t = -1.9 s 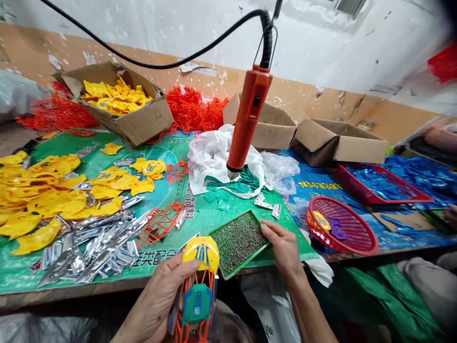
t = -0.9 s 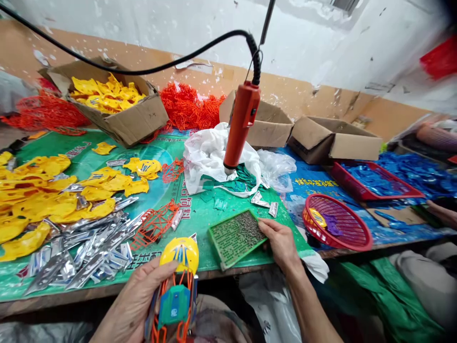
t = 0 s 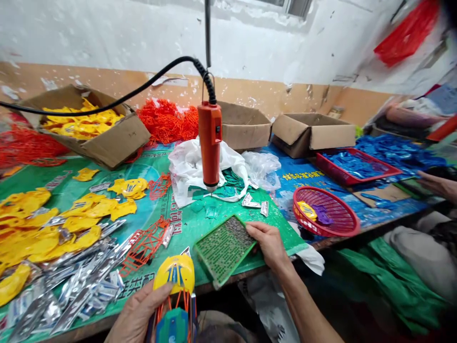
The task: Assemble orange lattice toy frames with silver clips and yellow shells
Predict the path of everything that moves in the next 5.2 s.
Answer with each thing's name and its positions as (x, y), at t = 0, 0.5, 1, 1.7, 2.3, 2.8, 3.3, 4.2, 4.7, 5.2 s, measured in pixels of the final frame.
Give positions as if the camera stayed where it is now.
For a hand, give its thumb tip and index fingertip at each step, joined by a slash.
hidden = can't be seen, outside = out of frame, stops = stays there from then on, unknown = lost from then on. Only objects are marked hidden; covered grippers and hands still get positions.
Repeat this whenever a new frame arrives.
green screw tray: (225, 249) (225, 242) (218, 242) stops
red electric screwdriver: (210, 143) (210, 143) (210, 143) (210, 143) (210, 150) (235, 187) (233, 190) (242, 181) (224, 204) (227, 203)
orange toy frame with yellow shell: (174, 303) (165, 310) (174, 316) (182, 319) (184, 314) (191, 318) (191, 319) (192, 323) stops
left hand: (182, 286)/(180, 274) (176, 292)/(174, 284) (181, 289)/(182, 290) (187, 281)/(192, 282) (187, 284)/(191, 289) (194, 283)/(201, 285) (196, 284)/(202, 288) (199, 284)/(205, 287) (194, 286)/(204, 284) (195, 287)/(204, 283)
right hand: (246, 226)/(241, 225) (246, 224)/(242, 225) (241, 228)/(237, 229) (241, 189)/(251, 171) (193, 171)/(200, 161) (211, 204)/(217, 195) (209, 207)/(215, 184) (213, 210)/(215, 186) (190, 241)/(197, 227) (187, 248)/(189, 233)

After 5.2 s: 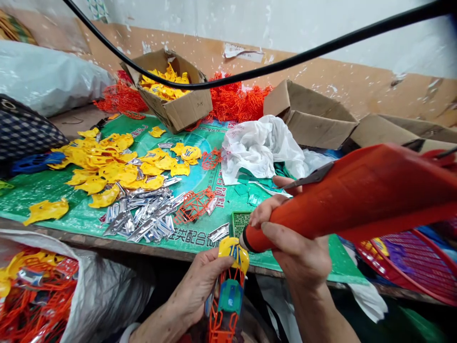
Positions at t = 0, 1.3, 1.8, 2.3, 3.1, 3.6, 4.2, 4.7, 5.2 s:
red electric screwdriver: (350, 195) (327, 196) (321, 196) (356, 193) (365, 225) (367, 232) (365, 224) (363, 227) (368, 232)
left hand: (237, 259)/(243, 259) (235, 257)/(237, 259) (236, 259)/(238, 261) (232, 255)/(235, 256) (233, 254)/(233, 254) stops
right hand: (261, 224)/(265, 210) (278, 205)/(291, 187) (273, 206)/(289, 184) (289, 209)/(307, 191) (274, 242)/(294, 196) (263, 246)/(272, 226) (263, 244)/(267, 233) (259, 243)/(268, 231) (265, 249)/(275, 227)

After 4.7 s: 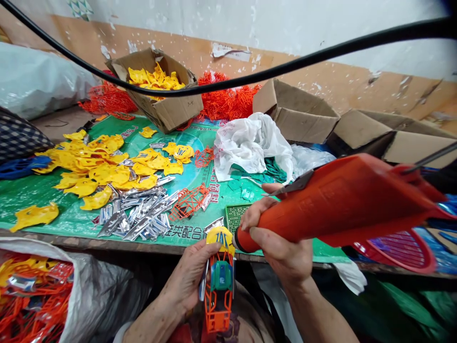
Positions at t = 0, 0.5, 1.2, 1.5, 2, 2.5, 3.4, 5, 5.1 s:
red electric screwdriver: (332, 203) (331, 205) (305, 192) (303, 192) (304, 190) (336, 196) (330, 199) hidden (148, 126)
orange toy frame with yellow shell: (219, 278) (218, 280) (216, 282) (217, 284) (217, 290) (217, 285) (218, 287) (58, 309) outside
left hand: (227, 244)/(226, 245) (224, 245)/(225, 245) (226, 250)/(228, 253) (227, 253)/(230, 258) (222, 252)/(230, 259) (219, 247)/(227, 251) (222, 249)/(225, 253) (45, 279)/(71, 250) outside
right hand: (248, 227)/(256, 216) (253, 231)/(261, 212) (261, 206)/(271, 201) (259, 206)/(271, 197) (261, 203)/(274, 192) (262, 228)/(280, 195) (246, 235)/(263, 183) unknown

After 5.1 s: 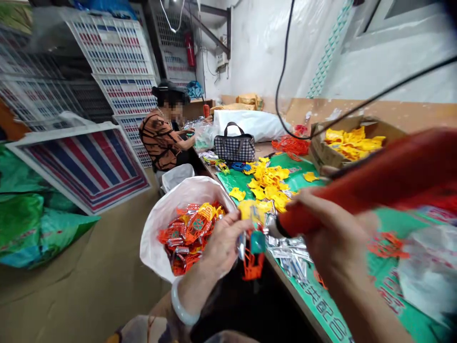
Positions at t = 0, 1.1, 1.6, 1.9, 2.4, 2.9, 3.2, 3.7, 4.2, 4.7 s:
orange lattice frame: (340, 271) (340, 271) (340, 271) (340, 271) (340, 271) (346, 263) (348, 281) (366, 294) (345, 289) (356, 299)
teal plastic canopy piece: hidden hidden hidden hidden hidden hidden (443, 312) (375, 300) (359, 294) (394, 328)
left hand: (255, 222)/(257, 216) (236, 223)/(235, 217) unknown
right hand: (298, 202)/(304, 191) outside unknown

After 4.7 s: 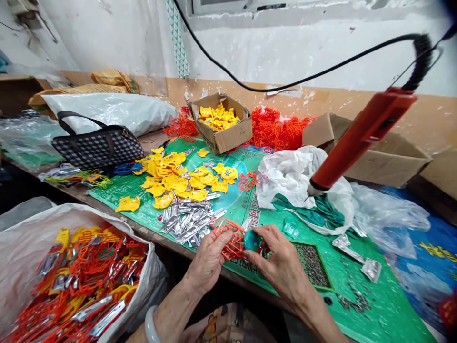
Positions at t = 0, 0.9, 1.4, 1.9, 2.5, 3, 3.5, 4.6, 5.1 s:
red electric screwdriver: (359, 140) (359, 140) (359, 140) (359, 140) (364, 166) (370, 221) (366, 223) (370, 226) (386, 225)
orange lattice frame: (231, 241) (232, 242) (232, 239) (246, 262) (254, 283) (263, 294) stops
teal plastic canopy piece: (252, 241) (244, 245) (242, 244) (247, 259) (254, 279) (264, 290) stops
left hand: (236, 231)/(241, 230) (239, 235)/(244, 233) (245, 245)/(246, 231) (253, 260)/(252, 249) (261, 279)/(260, 268) (271, 293)/(269, 284) (272, 291)/(272, 278) (272, 289)/(272, 278) (272, 290)/(275, 275)
right hand: (247, 249)/(247, 232) (242, 252)/(241, 234) (241, 249)/(240, 235) (355, 208)/(416, 188) (319, 188)/(323, 165) (316, 221)/(323, 224) (314, 224)/(320, 226) (313, 227)/(321, 228) (323, 225)/(333, 225)

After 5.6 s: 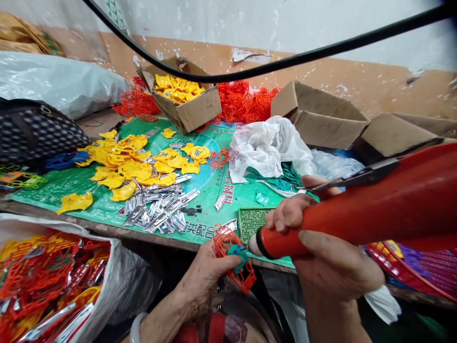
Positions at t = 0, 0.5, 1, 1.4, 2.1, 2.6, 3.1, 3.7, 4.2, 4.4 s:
red electric screwdriver: (361, 210) (350, 209) (355, 212) (357, 217) (341, 189) (331, 193) (331, 195) (387, 205) (385, 212) (385, 212)
left hand: (247, 258)/(247, 247) (245, 260)/(245, 247) (245, 260)/(244, 244) (246, 260)/(247, 245) (241, 257)/(243, 245) (240, 256)/(241, 240) (240, 259)/(243, 240) (239, 254)/(240, 238) (240, 257)/(242, 242) (240, 256)/(242, 242)
right hand: (296, 227)/(312, 185) (279, 235)/(295, 187) (271, 237)/(285, 198) (260, 244)/(270, 203) (289, 200)/(302, 189) (283, 204)/(300, 176) (282, 206)/(293, 187) (307, 225)/(327, 180) (301, 240)/(315, 189) (295, 238)/(313, 190)

